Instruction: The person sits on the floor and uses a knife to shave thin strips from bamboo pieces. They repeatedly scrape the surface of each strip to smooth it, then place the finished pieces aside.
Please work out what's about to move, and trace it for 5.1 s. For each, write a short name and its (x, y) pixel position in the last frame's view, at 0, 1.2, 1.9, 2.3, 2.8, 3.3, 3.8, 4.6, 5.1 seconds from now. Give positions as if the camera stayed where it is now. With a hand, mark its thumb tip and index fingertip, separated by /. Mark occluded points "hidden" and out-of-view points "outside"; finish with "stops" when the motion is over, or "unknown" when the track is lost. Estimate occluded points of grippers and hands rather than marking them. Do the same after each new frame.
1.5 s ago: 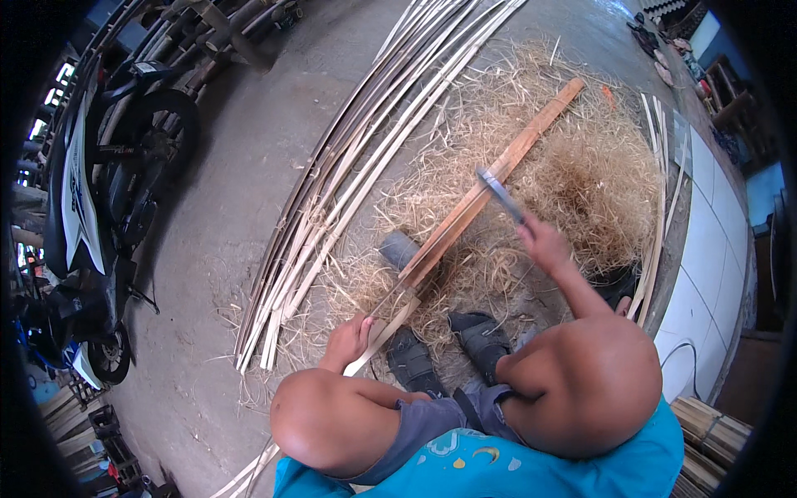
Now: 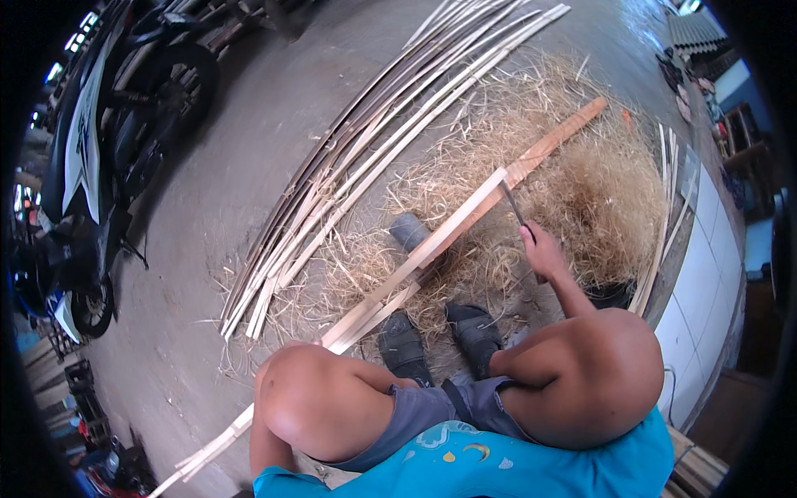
long knife with wooden handle: (517, 212) hidden (485, 316) (485, 316) (485, 316) (485, 316) (485, 316) (485, 316) hidden
bunch of pale bamboo strips: (361, 331) (308, 373) (289, 351) (299, 353) (311, 365) (314, 363) (309, 337) (323, 327) (315, 350)
left hand: (336, 347)/(341, 367) (286, 381)/(276, 403) (281, 344)/(282, 346) (300, 336)/(322, 319) (289, 391)/(289, 380) (299, 378)/(299, 363) (308, 336)/(308, 318) (284, 416)/(284, 412) (255, 387)/(264, 398)
right hand: (524, 229)/(527, 220) (531, 244)/(532, 224) (378, 165)/(352, 139) (385, 292)/(365, 278) (411, 267)/(410, 264) (387, 230)/(389, 215) (406, 255)/(395, 238) (513, 172)/(495, 162) (556, 167)/(540, 154)

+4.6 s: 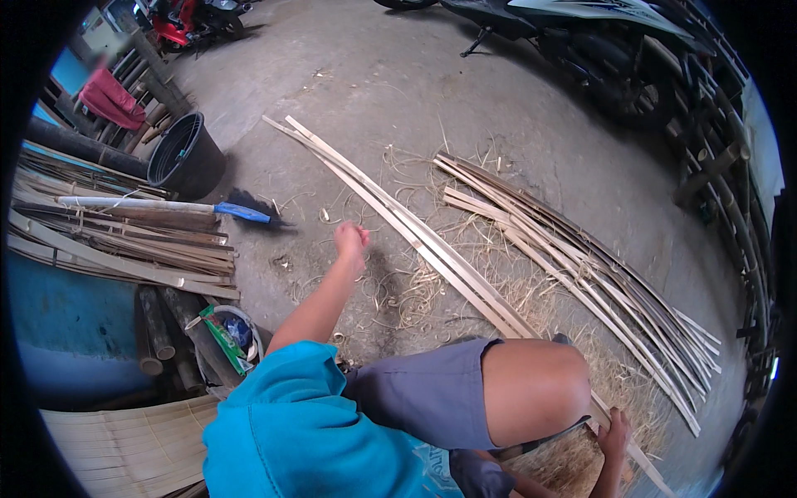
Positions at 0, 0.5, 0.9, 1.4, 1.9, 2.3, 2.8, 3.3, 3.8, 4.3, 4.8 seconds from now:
bunch of pale bamboo strips: (446, 261) (444, 266) (453, 279) (453, 285) (445, 284) (451, 284) (453, 285) (453, 285) (450, 286) (454, 284) (452, 278)
left hand: (351, 223)/(353, 222) (382, 191)/(365, 198) (347, 200)/(342, 213) (286, 189)/(296, 193) (324, 211)/(324, 214) (370, 217)/(362, 226) (367, 225)/(361, 219) (356, 214)/(354, 215) (315, 213)/(318, 216) (353, 210)/(347, 216) (408, 223)/(403, 212)
right hand: (605, 425)/(613, 411) (603, 454)/(614, 441) stops

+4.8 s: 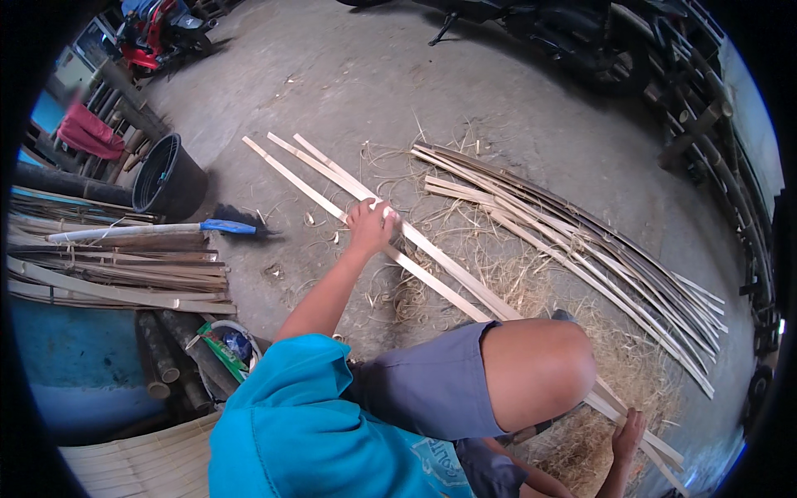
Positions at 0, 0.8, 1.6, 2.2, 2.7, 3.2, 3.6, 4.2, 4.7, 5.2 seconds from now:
bunch of pale bamboo strips: (442, 266) (429, 263) (426, 276) (455, 289) (456, 310) (516, 363) (512, 357) (606, 354) (629, 353) (645, 341)
left hand: (392, 217)/(386, 207) (384, 215)/(393, 223) (364, 224)/(370, 227) (343, 217)/(367, 219) (320, 224)/(359, 216) (322, 201)/(354, 197) (324, 165)/(347, 172) (480, 196)/(465, 190) (508, 210)/(492, 196) (517, 215)/(504, 197)
right hand: (623, 426)/(631, 411) (613, 413)/(629, 398) (601, 414)/(613, 412) (595, 417)/(609, 420) (580, 424)/(596, 429) (571, 430)/(593, 419) (563, 416)/(575, 404) (638, 396)/(642, 385) (582, 375)/(614, 329) (619, 337)/(628, 330)

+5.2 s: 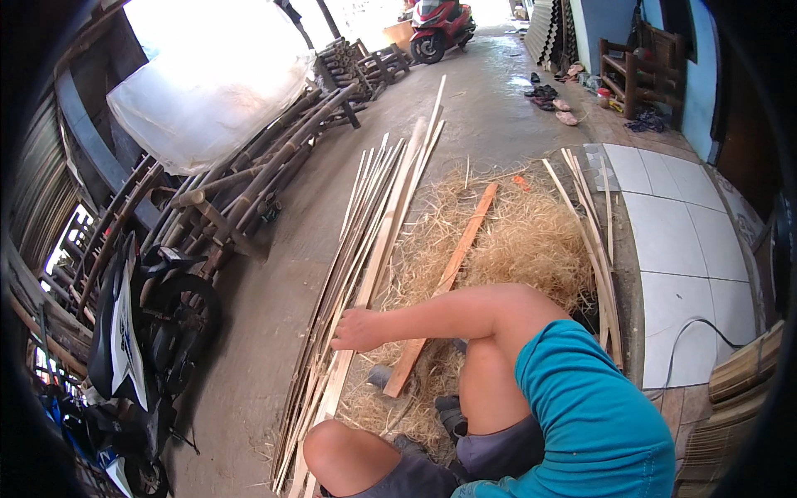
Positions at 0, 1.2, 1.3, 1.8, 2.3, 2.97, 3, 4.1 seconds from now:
bunch of pale bamboo strips: (361, 305) (366, 342) (375, 345) (382, 349) (388, 350) (404, 365) (405, 365) (401, 349)
left hand: (286, 447)/(281, 450) (322, 454)/(311, 456) (324, 452)/(312, 456) (336, 463)/(329, 465) (349, 468)/(345, 472) (373, 482)/(363, 477) (372, 480)/(363, 475) (375, 469)/(374, 475)
right hand: (355, 346)/(347, 340) (385, 303)/(370, 299) (392, 305)/(379, 301) (400, 339)/(396, 310) (393, 344)/(401, 316) (411, 356)/(421, 330) (411, 355)/(421, 330) (416, 315)/(412, 310)

